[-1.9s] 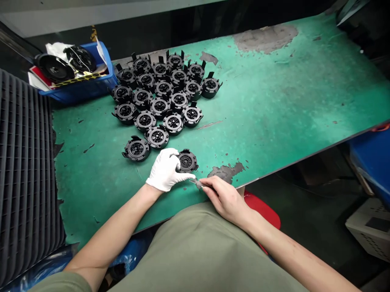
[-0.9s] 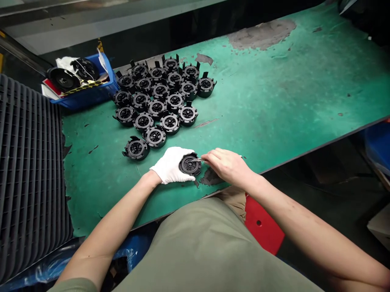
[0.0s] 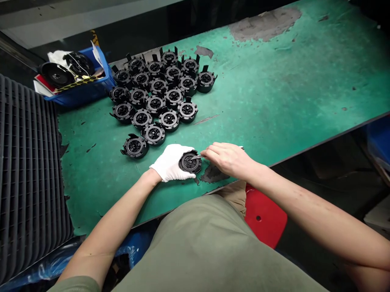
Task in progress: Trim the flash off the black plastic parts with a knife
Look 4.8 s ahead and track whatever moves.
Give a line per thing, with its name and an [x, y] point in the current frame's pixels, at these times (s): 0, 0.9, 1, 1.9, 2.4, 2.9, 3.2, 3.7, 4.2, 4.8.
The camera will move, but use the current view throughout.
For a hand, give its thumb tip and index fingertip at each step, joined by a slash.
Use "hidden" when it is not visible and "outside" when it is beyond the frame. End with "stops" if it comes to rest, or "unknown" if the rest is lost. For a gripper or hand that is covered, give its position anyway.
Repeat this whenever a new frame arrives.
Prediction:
small metal trimming knife: [202, 156] [202, 160] [202, 160] [203, 162] [203, 164] [201, 167] [201, 165] [202, 167] [201, 166] [219, 161]
left hand: [197, 178]/[196, 156] [197, 178]/[195, 153] [197, 178]/[195, 153] [197, 177]/[195, 155] [196, 177]/[195, 154] [196, 177]/[195, 153] [198, 182]/[194, 150] [197, 177]/[194, 154] [196, 176]/[194, 156] [200, 175]/[188, 144]
right hand: [208, 156]/[203, 156] [212, 162]/[207, 162] [212, 163]/[206, 162] [212, 165]/[207, 165] [212, 167]/[207, 166] [207, 170]/[203, 166] [206, 170]/[204, 165] [211, 171]/[209, 172] [210, 169]/[207, 171] [220, 166]/[214, 159]

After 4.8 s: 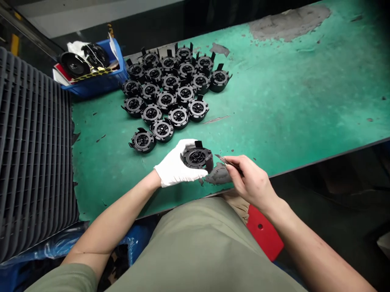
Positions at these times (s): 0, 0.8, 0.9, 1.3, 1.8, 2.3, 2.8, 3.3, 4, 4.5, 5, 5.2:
round black plastic part: [197, 159] [194, 158] [193, 164] [194, 167] [195, 167] [195, 167] [195, 167] [196, 167] [199, 172] [235, 223] [206, 188] [205, 191]
small metal trimming knife: [227, 163] [233, 166] [220, 172] [208, 170] [208, 170] [207, 171] [205, 173] [229, 174] [233, 175] [232, 172] [231, 168] [219, 176]
left hand: [206, 175]/[197, 143] [204, 171]/[187, 142] [202, 174]/[187, 145] [204, 179]/[190, 152] [203, 178]/[190, 152] [203, 179]/[190, 152] [202, 178]/[190, 152] [203, 183]/[192, 146] [212, 186]/[195, 140] [223, 229]/[228, 154] [211, 219]/[208, 149] [209, 222]/[207, 150]
right hand: [227, 168]/[221, 160] [229, 172]/[226, 165] [222, 177]/[218, 169] [212, 176]/[209, 169] [213, 175]/[210, 172] [221, 174]/[210, 171] [212, 178]/[208, 174] [226, 178]/[221, 170] [229, 179]/[225, 168] [237, 174]/[230, 164] [249, 167]/[227, 162] [241, 169]/[214, 171]

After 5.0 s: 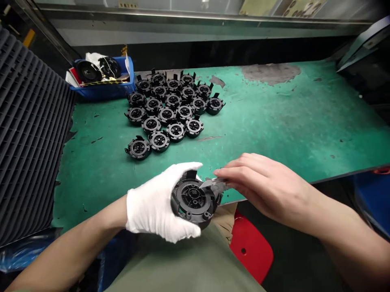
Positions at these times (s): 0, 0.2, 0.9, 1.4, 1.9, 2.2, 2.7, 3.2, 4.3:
round black plastic part: [194, 199] [193, 202] [193, 210] [194, 205] [191, 201] [190, 196] [196, 192] [188, 187] [190, 188]
small metal trimming knife: [218, 182] [207, 188] [207, 199] [206, 186] [229, 168] [238, 180] [244, 228] [199, 193] [192, 187]
left hand: [196, 230]/[200, 163] [193, 233]/[198, 165] [194, 243]/[203, 176] [199, 240]/[208, 177] [195, 234]/[202, 173] [190, 217]/[200, 171] [196, 208]/[206, 174] [194, 196]/[189, 180] [192, 189]/[190, 177]
right hand: [233, 184]/[214, 177] [225, 184]/[203, 184] [220, 197]/[205, 194] [224, 183]/[206, 180] [229, 172]/[219, 166] [238, 186]/[239, 182] [244, 230]/[239, 229] [204, 200]/[200, 192] [207, 197]/[197, 195]

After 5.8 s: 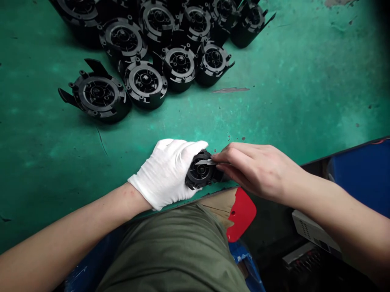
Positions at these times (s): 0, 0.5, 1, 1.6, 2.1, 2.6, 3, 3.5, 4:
small metal trimming knife: [213, 162] [209, 163] [209, 163] [209, 164] [209, 164] [216, 165] [255, 185] [248, 205] [225, 156]
left hand: [201, 173]/[204, 147] [203, 175]/[204, 146] [202, 174]/[204, 146] [202, 174]/[205, 147] [201, 175]/[205, 148] [202, 176]/[204, 147] [212, 199]/[204, 147] [201, 184]/[206, 139] [216, 191]/[200, 157]
right hand: [221, 167]/[218, 163] [228, 167]/[212, 161] [231, 167]/[211, 159] [231, 167]/[210, 162] [231, 168]/[212, 161] [229, 170]/[217, 163] [253, 192]/[255, 183] [248, 210]/[241, 200] [232, 162]/[220, 152]

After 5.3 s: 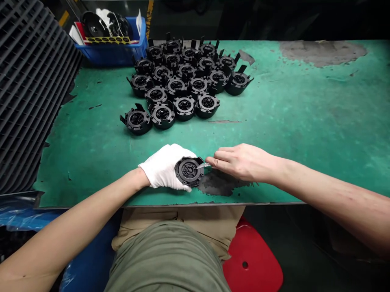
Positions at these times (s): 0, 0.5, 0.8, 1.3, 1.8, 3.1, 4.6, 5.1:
small metal trimming knife: [207, 165] [207, 164] [208, 164] [222, 184] [213, 185] [209, 184] [218, 170] [216, 171]
left hand: [195, 193]/[197, 167] [195, 193]/[194, 170] [194, 191]/[194, 169] [190, 202]/[191, 163] [197, 202]/[199, 165] [195, 202]/[203, 162] [196, 197]/[201, 161] [198, 194]/[203, 162]
right hand: [218, 164]/[207, 160] [218, 161]/[205, 161] [217, 165]/[207, 161] [223, 191]/[217, 176] [222, 195]/[215, 175] [231, 201]/[213, 180] [222, 172]/[220, 168] [223, 173]/[220, 171]

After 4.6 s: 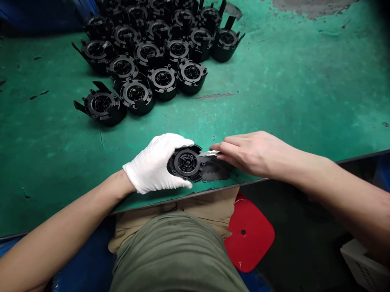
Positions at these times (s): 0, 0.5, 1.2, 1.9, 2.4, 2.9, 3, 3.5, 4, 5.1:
small metal trimming knife: [213, 153] [211, 155] [215, 154] [211, 162] [212, 161] [211, 163] [210, 163] [209, 170] [208, 169] [206, 164]
left hand: [192, 188]/[193, 146] [193, 184]/[195, 147] [197, 182]/[195, 154] [195, 181]/[196, 152] [194, 180]/[195, 148] [194, 181]/[195, 148] [195, 182]/[196, 150] [199, 181]/[192, 151] [199, 177]/[197, 149] [197, 174]/[195, 143]
right hand: [218, 155]/[215, 151] [218, 156]/[215, 154] [222, 157]/[218, 151] [231, 162]/[218, 160] [237, 165]/[217, 156] [235, 165]/[215, 159] [233, 164]/[218, 161] [220, 173]/[210, 158] [224, 175]/[211, 163] [224, 170]/[212, 160]

